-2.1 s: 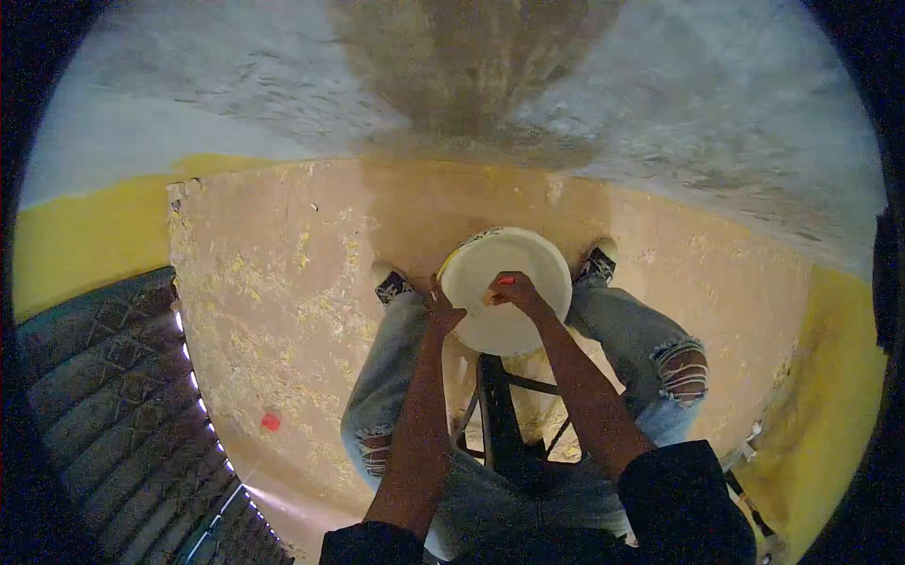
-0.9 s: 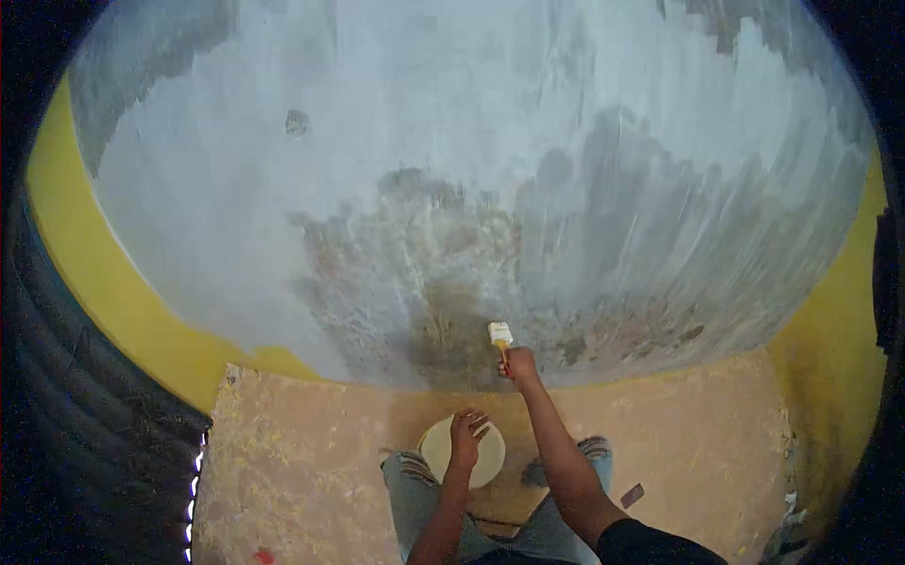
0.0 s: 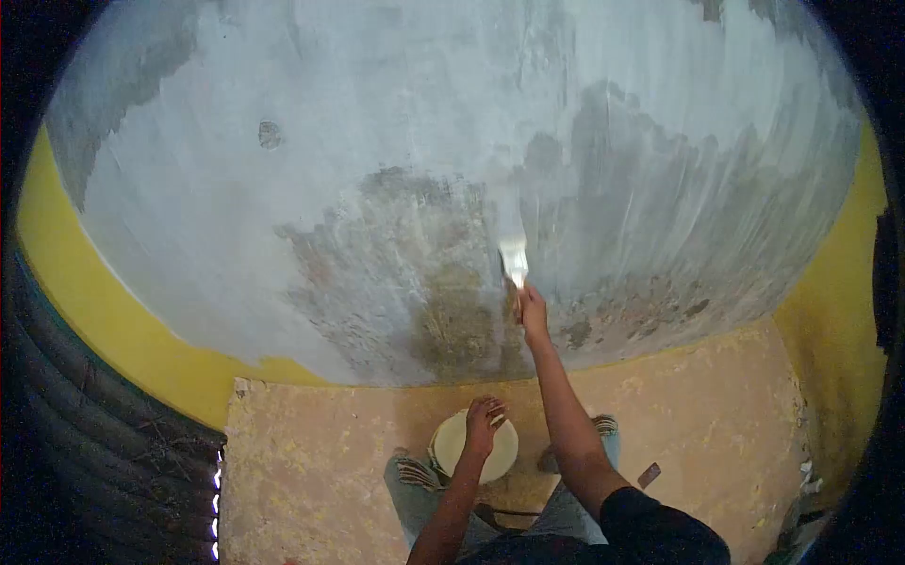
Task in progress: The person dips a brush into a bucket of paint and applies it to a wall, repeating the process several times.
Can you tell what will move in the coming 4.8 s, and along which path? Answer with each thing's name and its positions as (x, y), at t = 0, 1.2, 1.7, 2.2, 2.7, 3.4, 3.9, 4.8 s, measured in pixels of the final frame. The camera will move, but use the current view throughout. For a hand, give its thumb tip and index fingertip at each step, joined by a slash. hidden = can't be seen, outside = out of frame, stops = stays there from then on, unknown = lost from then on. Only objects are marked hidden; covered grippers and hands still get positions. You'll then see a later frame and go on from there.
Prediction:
paintbrush with yellow handle: (516, 275) (481, 169) (487, 307) (459, 163) (508, 325) (451, 195) (467, 229) (517, 330)
left hand: (488, 402)/(493, 399) (475, 404)/(478, 399) (460, 401)/(462, 399) (475, 397)/(479, 389) (476, 400)/(481, 393) (471, 393)/(476, 388) (454, 395)/(458, 388) (482, 397)/(487, 390)
right hand: (521, 288)/(516, 293) (491, 188)/(481, 196) (493, 315)/(485, 320) (472, 173)/(464, 186) (510, 333)/(505, 345) (452, 192)/(453, 206) (471, 245)/(465, 255) (516, 337)/(515, 346)

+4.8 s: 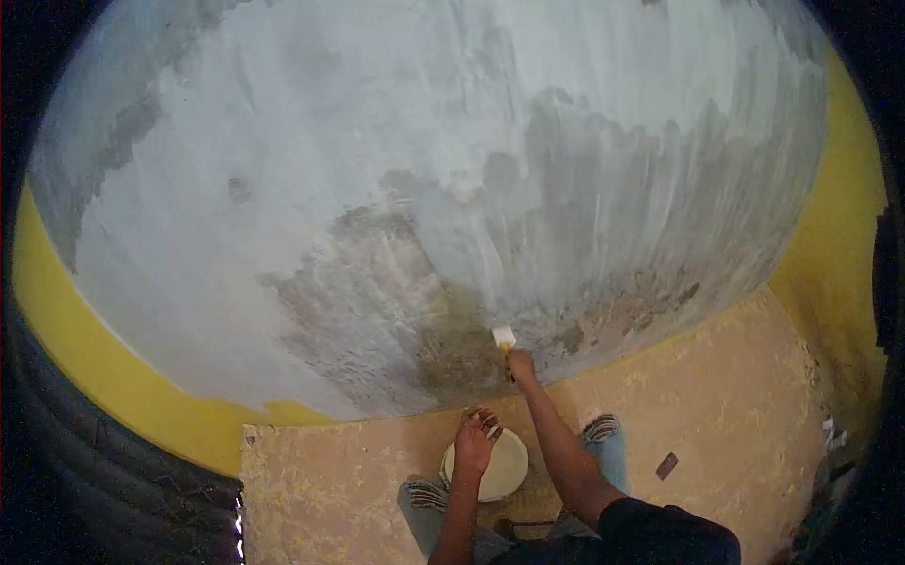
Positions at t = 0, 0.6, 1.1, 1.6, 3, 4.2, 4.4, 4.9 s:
paintbrush with yellow handle: (506, 346) (505, 314) (500, 353) (405, 256) (437, 301) (409, 320) (367, 227) (417, 278)
left hand: (474, 418)/(479, 410) (483, 414)/(486, 408) (470, 425)/(478, 420) (444, 435)/(448, 429) (434, 437)/(440, 431) (419, 439)/(424, 431) (409, 438)/(415, 429) (408, 445)/(412, 438)
right hand: (506, 353)/(506, 362) (513, 324)/(507, 334) (500, 355)/(497, 363) (400, 255)/(399, 260) (432, 317)/(442, 319) (410, 310)/(410, 323) (377, 221)/(374, 236) (420, 292)/(421, 304)

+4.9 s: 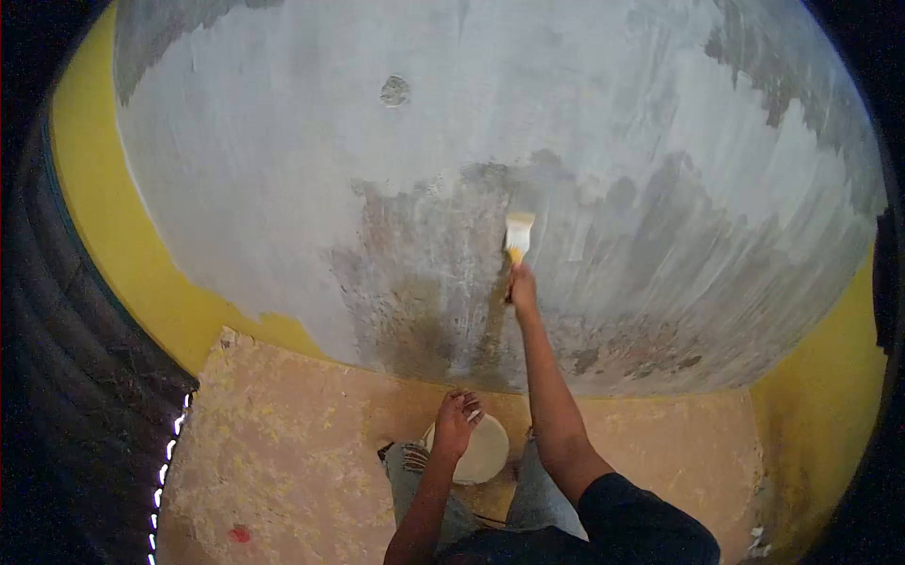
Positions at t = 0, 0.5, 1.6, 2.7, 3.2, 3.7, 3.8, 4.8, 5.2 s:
paintbrush with yellow handle: (518, 249) (503, 317) (506, 290) (495, 296) (543, 166) (500, 311) (505, 310) (510, 330) (553, 298)
left hand: (460, 398)/(464, 393) (483, 407)/(486, 401) (469, 399)/(470, 394) (452, 402)/(455, 397) (459, 395)/(463, 390) (465, 405)/(467, 402) (468, 404)/(470, 402) (503, 410)/(507, 407) (513, 409)/(514, 405)
right hand: (515, 262)/(509, 273) (501, 312)/(497, 324) (512, 304)/(502, 311) (492, 295)/(492, 310) (542, 187)/(535, 197) (500, 321)/(497, 329) (505, 307)/(499, 318) (508, 330)/(506, 338) (554, 307)/(545, 315)

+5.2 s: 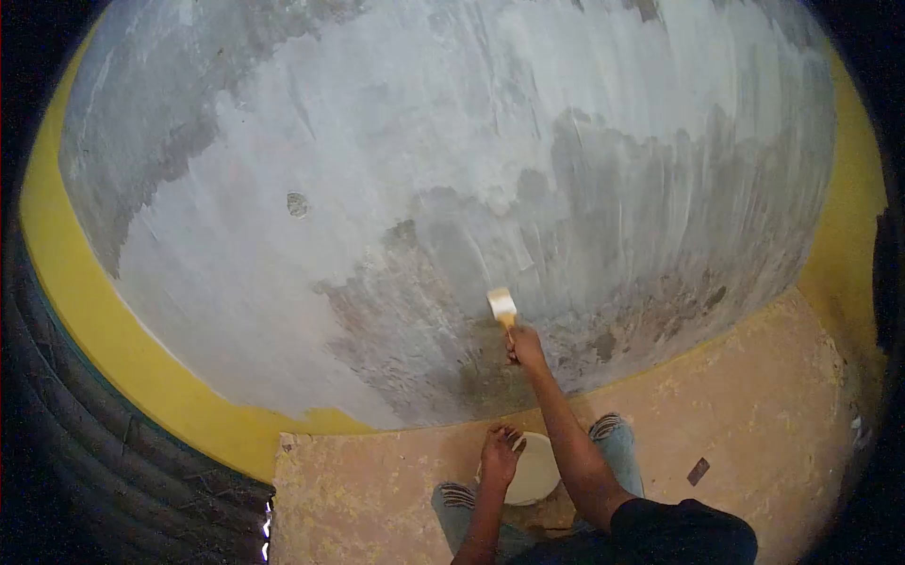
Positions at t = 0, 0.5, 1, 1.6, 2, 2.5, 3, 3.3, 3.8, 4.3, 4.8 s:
paintbrush with yellow handle: (506, 316) (515, 308) (505, 362) (522, 394) (506, 357) (510, 360) (495, 321) (513, 350) (520, 336) (518, 324) (523, 362)
left hand: (502, 432)/(503, 428) (503, 428)/(505, 424) (497, 430)/(499, 426) (486, 463)/(493, 465) (492, 465)/(496, 467) (486, 446)/(489, 446) (484, 457)/(488, 457) (483, 458)/(487, 457) (495, 455)/(500, 454) (487, 454)/(491, 453) (450, 459)/(452, 457)
right hand: (511, 324)/(506, 335) (521, 318)/(517, 328) (513, 372)/(510, 380) (529, 410)/(525, 417) (514, 372)/(511, 376) (515, 369)/(513, 375) (501, 330)/(500, 340) (517, 356)/(517, 365) (525, 346)/(521, 356) (521, 331)/(521, 341) (529, 370)/(528, 376)

